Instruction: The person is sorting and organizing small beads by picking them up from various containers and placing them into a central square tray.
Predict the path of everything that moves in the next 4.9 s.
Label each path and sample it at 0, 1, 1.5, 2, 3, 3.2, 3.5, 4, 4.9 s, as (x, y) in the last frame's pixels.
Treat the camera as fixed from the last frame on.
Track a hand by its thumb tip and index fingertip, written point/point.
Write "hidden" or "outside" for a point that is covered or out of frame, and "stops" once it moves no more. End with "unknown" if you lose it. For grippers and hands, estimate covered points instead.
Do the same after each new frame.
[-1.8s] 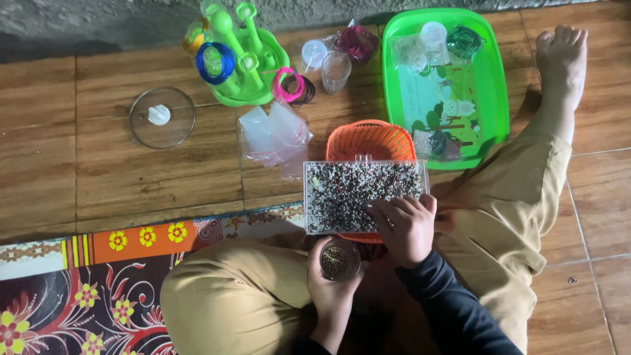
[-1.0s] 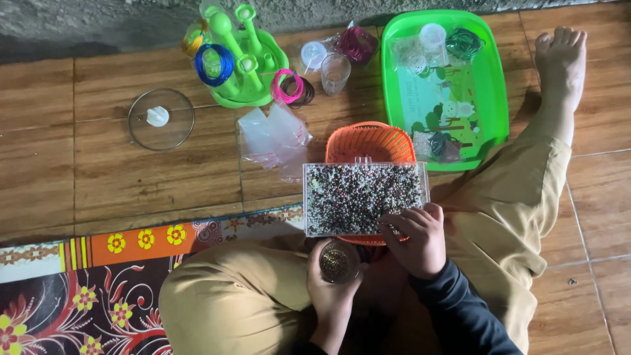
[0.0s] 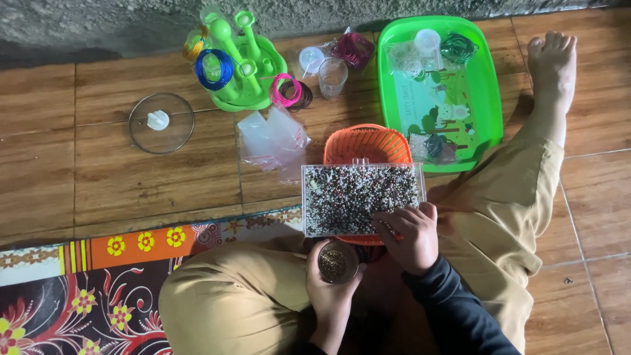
right hand: (376, 223)/(376, 218) (377, 219)/(378, 213) (371, 238)/(369, 229) (348, 217)/(348, 214) (350, 217)/(351, 214) (355, 222)/(354, 216) (369, 258)/(368, 255) (393, 219)/(393, 211) (376, 228)/(373, 224)

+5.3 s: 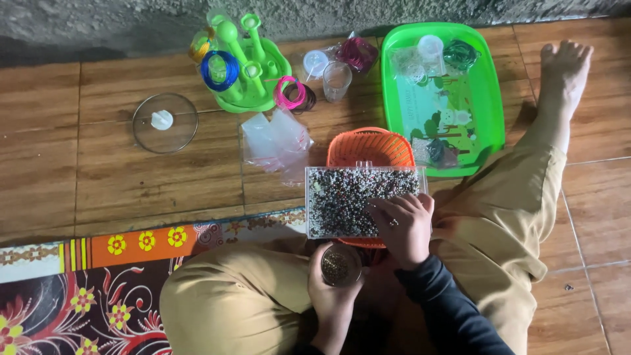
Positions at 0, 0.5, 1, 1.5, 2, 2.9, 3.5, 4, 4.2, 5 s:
right hand: (370, 208)/(371, 201) (375, 211)/(374, 207) (376, 208)/(376, 201) (375, 204)/(372, 195) (375, 204)/(372, 195) (403, 234)/(396, 225) (370, 203)/(372, 203) (405, 189)/(405, 197) (369, 209)/(368, 211) (373, 225)/(366, 212)

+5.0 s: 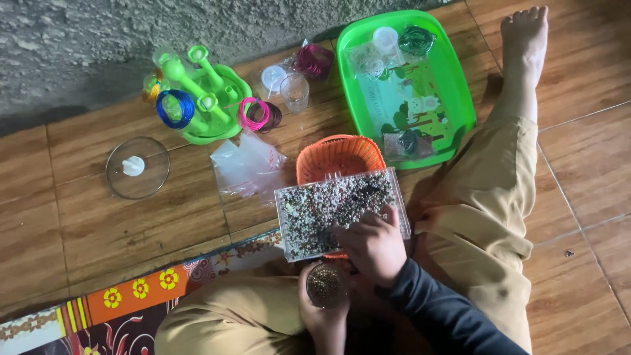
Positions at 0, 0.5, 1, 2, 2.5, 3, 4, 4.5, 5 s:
right hand: (346, 237)/(337, 225) (390, 194)/(389, 192) (383, 190)/(383, 191) (388, 191)/(388, 192) (378, 276)/(373, 270) (403, 191)/(403, 183) (397, 201)/(396, 200) (395, 241)/(389, 233) (393, 216)/(395, 210)

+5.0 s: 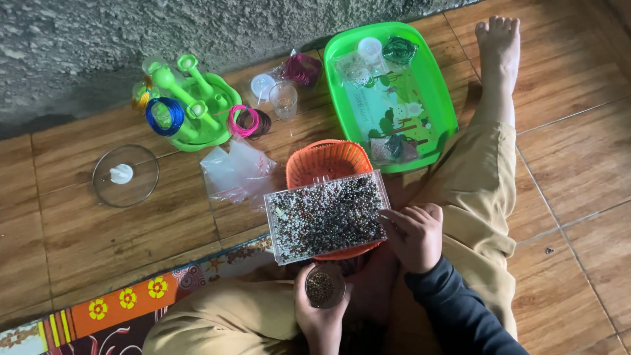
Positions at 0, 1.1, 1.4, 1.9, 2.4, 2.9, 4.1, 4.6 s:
right hand: (380, 220)/(382, 214) (362, 270)/(368, 267) (389, 209)/(391, 203) (385, 209)/(385, 206) (374, 249)/(372, 245) (384, 208)/(383, 202) (355, 224)/(353, 217) (353, 223)/(353, 219)

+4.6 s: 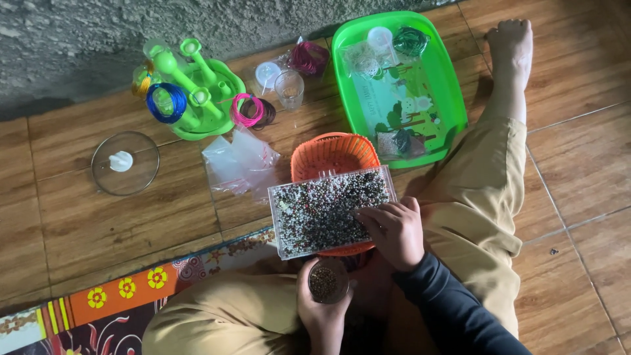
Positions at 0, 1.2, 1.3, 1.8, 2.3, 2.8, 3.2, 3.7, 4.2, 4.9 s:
right hand: (361, 217)/(360, 213) (373, 226)/(372, 222) (383, 218)/(380, 213) (382, 210)/(383, 206) (362, 269)/(359, 261) (373, 226)/(372, 220) (401, 213)/(397, 206) (400, 214)/(396, 210) (393, 223)/(391, 217) (368, 236)/(364, 231)

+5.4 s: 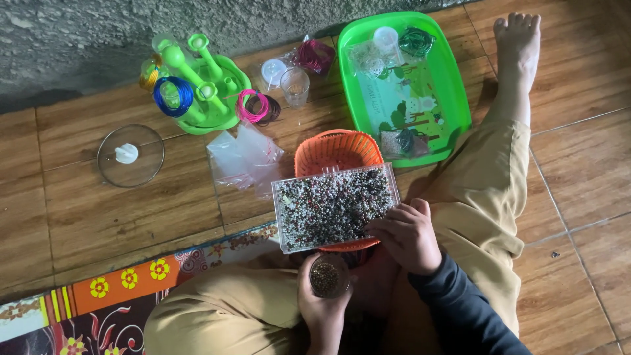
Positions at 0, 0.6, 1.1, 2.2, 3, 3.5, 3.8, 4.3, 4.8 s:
left hand: (353, 283)/(322, 256) (354, 283)/(323, 256) (347, 273)/(324, 254) (349, 283)/(315, 262) (348, 282)/(311, 260) (346, 281)/(310, 259) (347, 283)/(311, 260) (347, 282)/(309, 262) (347, 282)/(313, 255)
right hand: (372, 232)/(370, 228) (371, 230)/(367, 225) (368, 258)/(363, 250) (345, 231)/(345, 229) (346, 214)/(347, 215) (339, 236)/(336, 232) (353, 217)/(356, 217) (335, 233)/(329, 225) (319, 233)/(316, 226)

